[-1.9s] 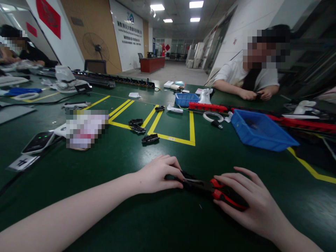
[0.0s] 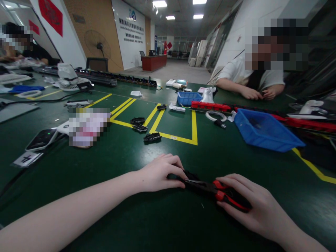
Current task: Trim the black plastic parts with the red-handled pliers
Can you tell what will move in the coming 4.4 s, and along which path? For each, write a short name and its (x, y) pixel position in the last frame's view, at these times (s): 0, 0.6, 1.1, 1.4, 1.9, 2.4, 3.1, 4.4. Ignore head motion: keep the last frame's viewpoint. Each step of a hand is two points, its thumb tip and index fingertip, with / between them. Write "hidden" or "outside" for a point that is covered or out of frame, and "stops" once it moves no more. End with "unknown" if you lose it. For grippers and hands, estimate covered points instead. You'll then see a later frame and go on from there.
red-handled pliers: (215, 190) (215, 189) (214, 190) (212, 190) (213, 189) (212, 187) (220, 181) (223, 169)
right hand: (222, 198)/(216, 180) (222, 198)/(215, 179) (220, 198)/(214, 180) (219, 199)/(213, 180) (218, 198)/(213, 180) (218, 196)/(213, 175) (223, 188)/(223, 168) (224, 176)/(226, 160)

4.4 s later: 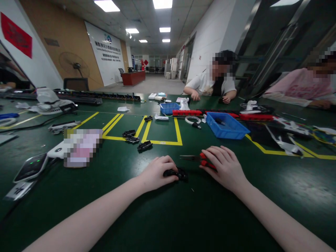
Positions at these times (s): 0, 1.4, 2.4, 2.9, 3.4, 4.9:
red-handled pliers: (202, 159) (198, 174) stops
right hand: (204, 164)/(202, 152) (200, 179)/(198, 166) (200, 181)/(198, 168) (198, 184)/(196, 167) (197, 182)/(196, 170) (199, 180)/(199, 170)

